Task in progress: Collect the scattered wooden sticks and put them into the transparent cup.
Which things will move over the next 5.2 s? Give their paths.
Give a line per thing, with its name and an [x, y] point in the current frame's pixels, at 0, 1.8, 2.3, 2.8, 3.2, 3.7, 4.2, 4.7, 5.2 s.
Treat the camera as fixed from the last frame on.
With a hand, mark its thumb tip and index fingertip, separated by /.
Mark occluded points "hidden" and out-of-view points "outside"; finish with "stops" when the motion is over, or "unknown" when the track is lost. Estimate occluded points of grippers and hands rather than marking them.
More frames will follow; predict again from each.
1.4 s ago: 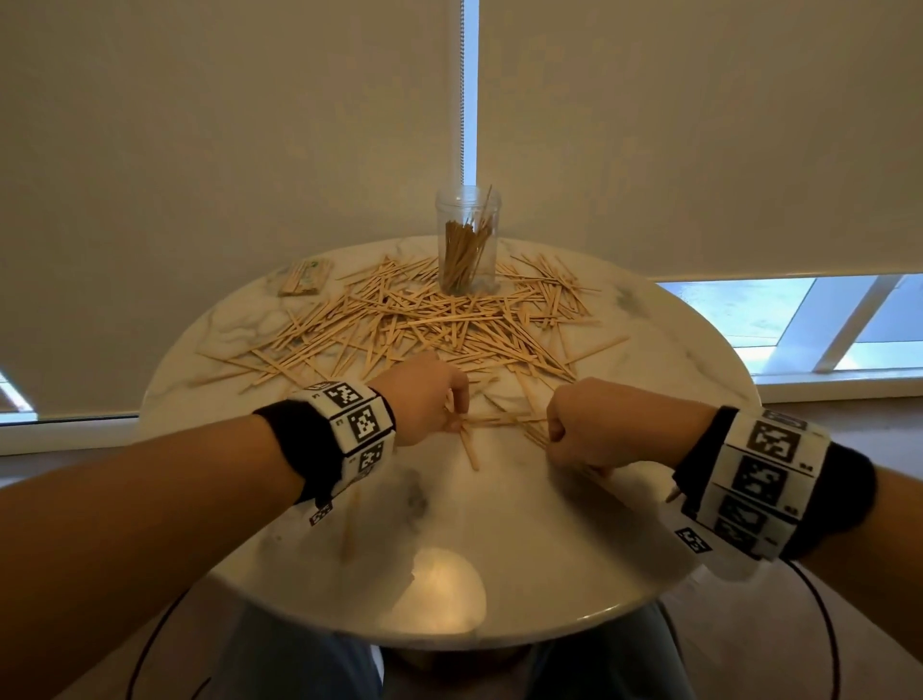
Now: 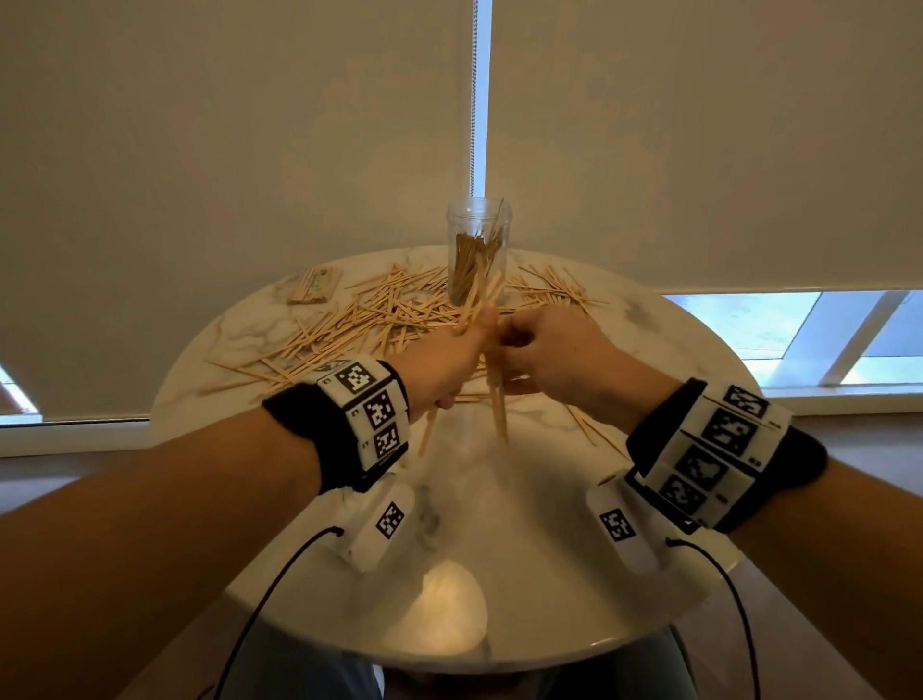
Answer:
bundle of wooden sticks: [483, 339] [403, 384] [410, 333] [388, 293] [456, 296] [433, 289] [419, 265] [334, 242] [429, 267]
left hand: [502, 296]/[500, 349] [416, 415]/[398, 415] [422, 333]/[411, 365] [429, 282]/[396, 323] [473, 251]/[469, 299] [449, 267]/[458, 310] [431, 251]/[446, 281] [327, 215]/[346, 226] [456, 244]/[463, 282]
right hand: [491, 351]/[482, 352] [522, 383]/[539, 378] unknown

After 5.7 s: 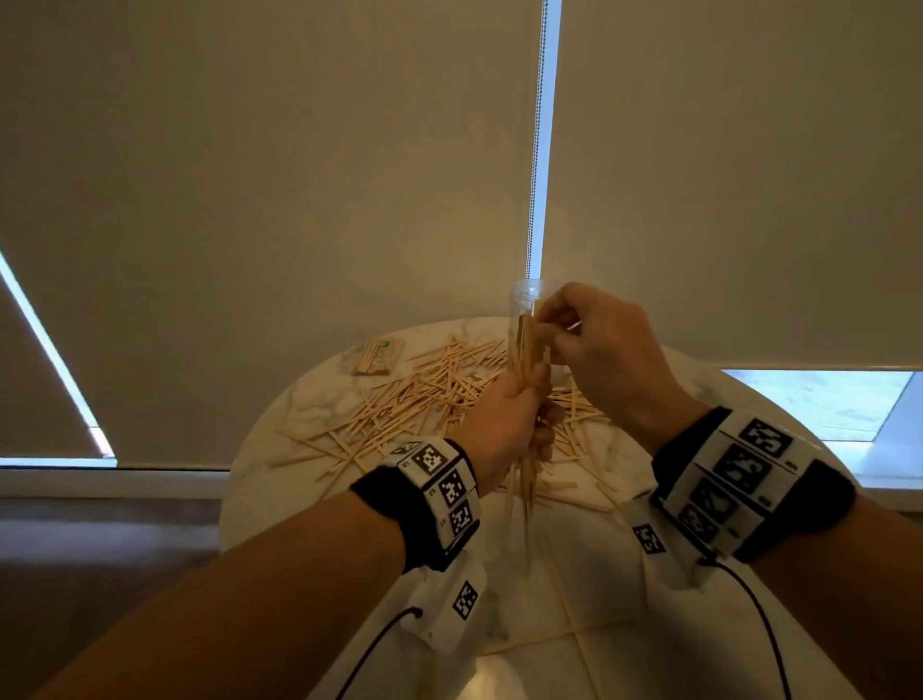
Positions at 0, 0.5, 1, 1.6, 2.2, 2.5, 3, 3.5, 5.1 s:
bundle of wooden sticks: [528, 390] [519, 373] [490, 364] [523, 384] [533, 420] [531, 397] [525, 353] [546, 285] hidden
left hand: [547, 360]/[561, 380] [535, 348]/[548, 367] [500, 344]/[504, 351] [467, 303]/[476, 335] [559, 382]/[543, 415] [524, 374]/[512, 392] [497, 321]/[523, 355] [566, 313]/[521, 294] [460, 427]/[415, 398]
right hand: [541, 319]/[539, 314] [536, 304]/[547, 288] [498, 432]/[502, 435] [541, 413]/[554, 431] [550, 443]/[565, 442] [545, 420]/[557, 395] [538, 312]/[569, 345] [546, 259]/[575, 254] [594, 426]/[628, 431]

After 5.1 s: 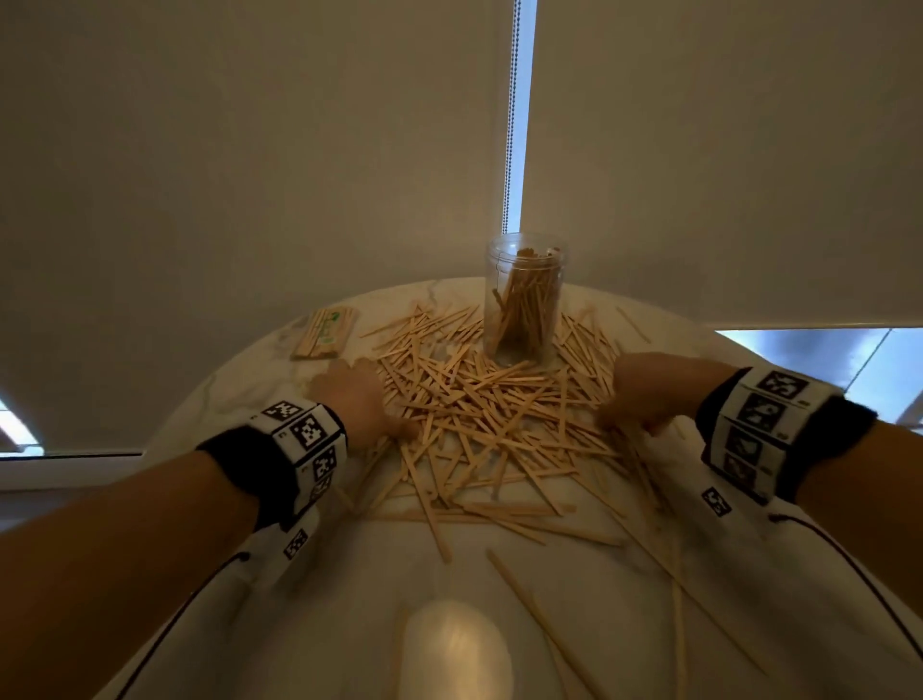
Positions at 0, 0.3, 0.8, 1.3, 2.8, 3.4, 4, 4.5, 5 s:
bundle of wooden sticks: [617, 426] [632, 441] [653, 464] [655, 415] [406, 314] [566, 352] [479, 361] [505, 404] [543, 438]
left hand: [426, 430]/[368, 391] [385, 429]/[363, 438] [384, 431]/[372, 411] [382, 391]/[382, 418] [420, 302]/[436, 325] [597, 346]/[591, 422] [489, 332]/[526, 362] [471, 284]/[469, 305] [566, 388]/[533, 425]
right hand: [592, 420]/[634, 428] [618, 442]/[642, 449] [643, 451]/[658, 465] [653, 415]/[658, 434] [528, 435]/[526, 431] [551, 254]/[556, 224] [490, 488]/[496, 473] [531, 446]/[549, 480] [531, 469]/[548, 462]

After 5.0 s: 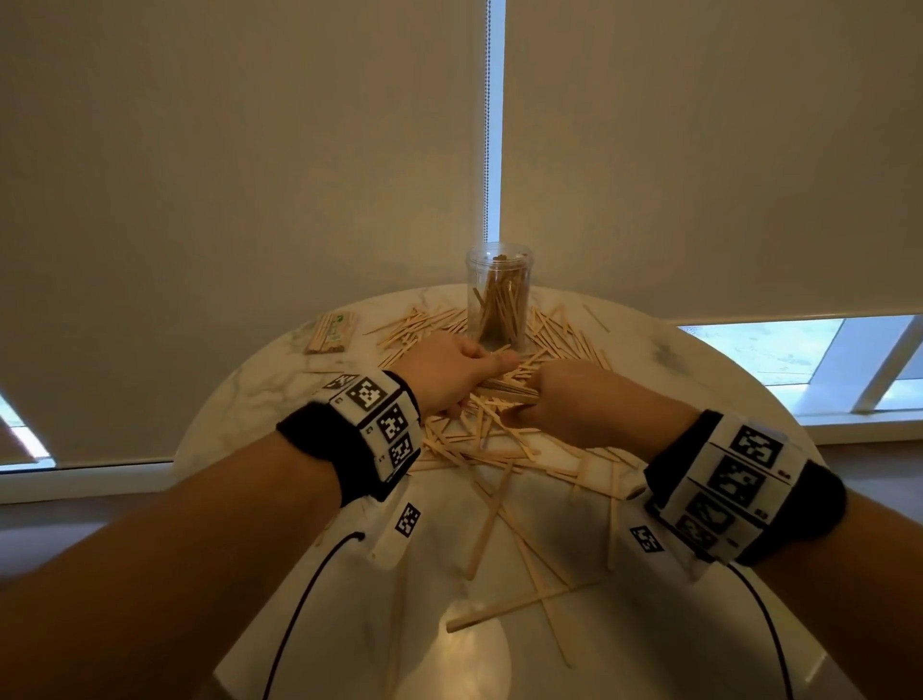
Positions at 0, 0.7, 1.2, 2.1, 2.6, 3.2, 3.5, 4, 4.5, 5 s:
bundle of wooden sticks: [508, 390] [526, 239] [505, 288] hidden hidden hidden hidden hidden hidden hidden
bundle of wooden sticks: hidden hidden hidden hidden [488, 526] [466, 474] [526, 403] [514, 408] [381, 511] [350, 471]
left hand: [522, 350]/[501, 382] [458, 281]/[457, 277] [507, 292]/[475, 269] [502, 468]/[457, 473] [503, 510]/[480, 508] [510, 445]/[500, 471] [525, 387]/[553, 405] [527, 372]/[546, 425] [423, 548]/[379, 536] [358, 433]/[336, 440]
right hand: [499, 411]/[513, 409] [544, 210]/[550, 239] [496, 261]/[504, 263] [554, 412]/[600, 417] [592, 511]/[620, 515] [609, 453]/[617, 472] [538, 390]/[541, 412] [506, 340]/[501, 374] [515, 603]/[508, 591] [576, 440]/[573, 447]

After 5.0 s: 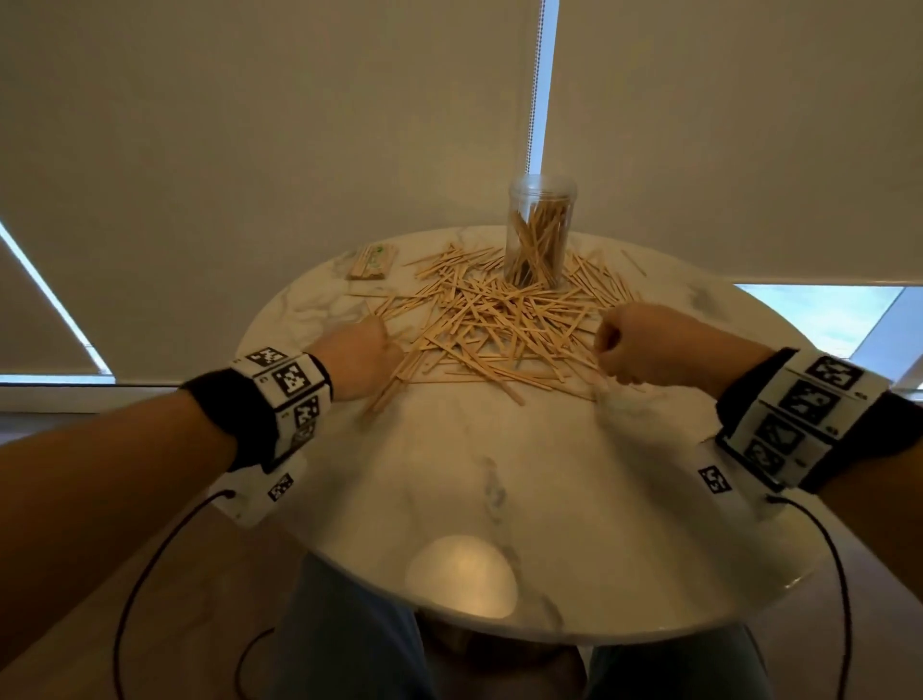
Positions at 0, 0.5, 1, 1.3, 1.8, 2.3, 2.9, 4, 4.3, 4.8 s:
bundle of wooden sticks: [392, 375] [402, 363] [438, 373] [439, 355] [425, 348] [458, 316] [498, 188] [557, 191] [509, 176] [487, 179]
left hand: [401, 340]/[380, 347] [432, 354]/[381, 362] [456, 375]/[436, 369] [457, 372]/[433, 368] [444, 341]/[414, 358] [476, 287]/[476, 311] [520, 180]/[529, 199] [571, 176]/[586, 185] [525, 159]/[533, 190] [485, 136]/[502, 165]
right hand: [607, 358]/[603, 366] [499, 373]/[568, 379] [559, 371]/[591, 372] [581, 371]/[589, 371] [601, 376]/[609, 385] [593, 322]/[591, 340] [510, 217]/[500, 220] [564, 149]/[562, 143] [635, 96]/[636, 95] [515, 179]/[525, 188]

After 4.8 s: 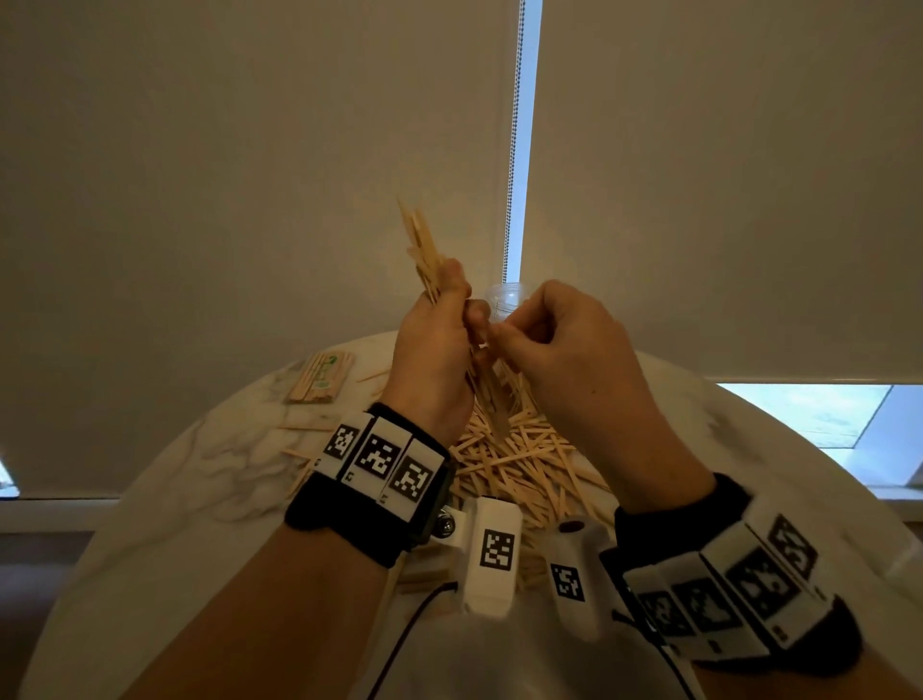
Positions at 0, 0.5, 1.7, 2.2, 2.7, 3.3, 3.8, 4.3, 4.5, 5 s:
bundle of wooden sticks: [450, 310] [450, 277] [554, 378] [555, 381] [554, 325] [568, 334] [587, 294] [528, 329] [532, 336] [527, 349]
left hand: [446, 256]/[471, 290] [481, 253]/[474, 295] [589, 412]/[560, 288] [584, 412]/[543, 251] [509, 259]/[545, 307] [555, 286]/[537, 360] [460, 332]/[467, 353] [541, 349]/[492, 304] [528, 353]/[495, 316] [539, 355]/[489, 325]
right hand: [487, 315]/[502, 326] [489, 388]/[497, 370] [547, 307]/[544, 350] [529, 323]/[555, 371] [610, 251]/[608, 321] [594, 259]/[599, 328] [625, 256]/[627, 301] [514, 302]/[526, 303] [521, 293]/[527, 299] [507, 271]/[517, 296]

